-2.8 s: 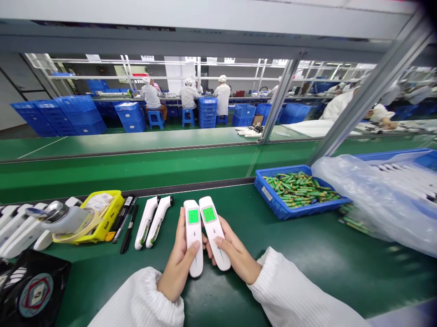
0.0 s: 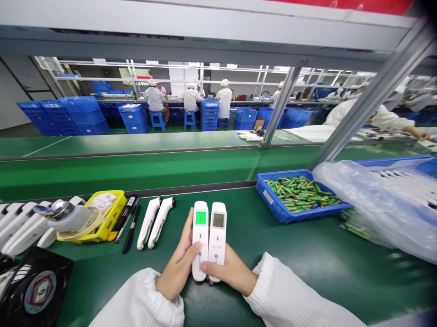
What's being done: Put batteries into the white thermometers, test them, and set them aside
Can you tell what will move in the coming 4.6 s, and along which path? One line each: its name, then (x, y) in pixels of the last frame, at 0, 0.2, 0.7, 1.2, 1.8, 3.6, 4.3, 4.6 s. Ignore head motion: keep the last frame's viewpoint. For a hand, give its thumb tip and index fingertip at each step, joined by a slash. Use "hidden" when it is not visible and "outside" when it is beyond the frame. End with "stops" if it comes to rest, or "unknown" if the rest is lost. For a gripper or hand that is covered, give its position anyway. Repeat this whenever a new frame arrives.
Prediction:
white infrared thermometer: (200, 240) (200, 238) (200, 238) (200, 238) (169, 229) hidden hidden hidden
white infrared thermometer: (217, 241) (219, 240) (216, 240) (216, 241) (209, 230) hidden hidden hidden
left hand: (200, 236)/(192, 211) (199, 236)/(191, 209) (199, 237)/(192, 210) (199, 237)/(191, 210) (180, 222)/(162, 205) unknown
right hand: (198, 264)/(193, 249) (201, 266)/(194, 243) (200, 264)/(192, 246) (200, 264)/(192, 249) (209, 244)/(212, 246) unknown

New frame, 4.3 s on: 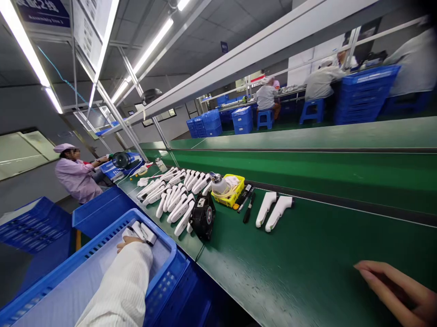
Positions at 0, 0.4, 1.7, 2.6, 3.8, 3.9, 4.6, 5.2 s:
white infrared thermometer: (265, 209) (265, 209) (322, 231) (318, 251) (335, 256) (336, 256) (338, 258) (338, 260)
white infrared thermometer: (277, 213) (277, 213) (397, 278) (411, 285) (379, 276) (380, 275) (384, 277) (384, 277)

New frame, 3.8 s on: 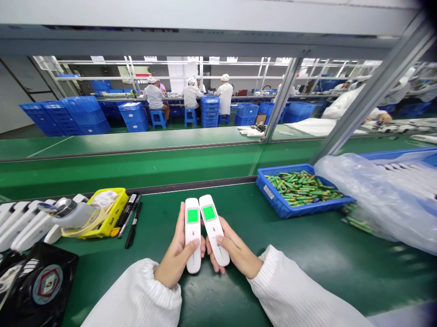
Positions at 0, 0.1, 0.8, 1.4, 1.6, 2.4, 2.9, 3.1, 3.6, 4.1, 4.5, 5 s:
white infrared thermometer: (193, 235) (193, 235) (195, 236) (195, 237) (195, 237) (196, 237) (189, 238) (191, 236) (194, 237) (197, 235) (191, 230) (274, 236)
white infrared thermometer: (214, 231) (215, 230) (216, 230) (216, 230) (216, 230) (223, 224) (223, 221) (233, 226) (211, 244) (218, 241) (230, 218) (233, 224)
left hand: (200, 235)/(181, 205) (201, 235)/(181, 206) (202, 235)/(183, 206) (202, 235)/(184, 206) (202, 235)/(185, 205) (198, 231)/(187, 205) (192, 223)/(186, 204) (197, 232)/(186, 205) (200, 236)/(184, 204) (201, 235)/(185, 206) (197, 227)/(180, 202) (267, 218)/(260, 211)
right hand: (214, 233)/(206, 216) (215, 233)/(207, 215) (212, 233)/(206, 219) (212, 233)/(206, 221) (214, 229)/(206, 222) (221, 217)/(216, 217) (217, 225)/(216, 223) (212, 234)/(219, 240) (196, 259)/(191, 255) (197, 260)/(194, 233) (231, 213)/(221, 214) (243, 215)/(221, 211)

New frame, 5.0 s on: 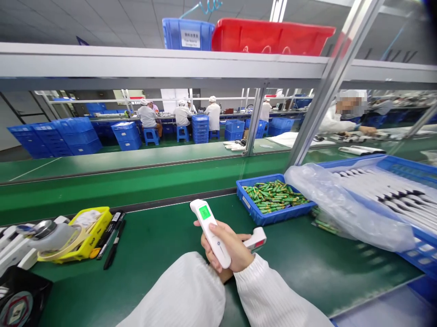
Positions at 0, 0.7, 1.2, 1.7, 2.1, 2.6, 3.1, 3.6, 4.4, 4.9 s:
white infrared thermometer: (250, 243) (258, 241) (258, 241) (258, 241) (258, 241) (258, 241) (258, 241) (258, 241) (258, 241) (269, 233)
white infrared thermometer: (212, 234) (194, 243) (184, 254) (180, 259) (173, 253) (174, 254) (174, 252) (175, 252) (173, 249) (171, 251)
left hand: (243, 226)/(238, 220) (176, 243)/(183, 233) (175, 252)/(169, 222) (177, 255)/(171, 223) (167, 243)/(161, 216) (171, 252)/(164, 218) (172, 254)/(163, 216) (172, 253)/(163, 217) (170, 250)/(158, 217) (169, 254)/(157, 218)
right hand: (211, 222)/(196, 221) (192, 244)/(187, 237) (179, 259)/(177, 248) (174, 260)/(172, 247) (172, 268)/(177, 278) (170, 271)/(187, 281) (170, 272)/(182, 276) (173, 265)/(184, 279) (175, 265)/(183, 275) (250, 243)/(250, 245)

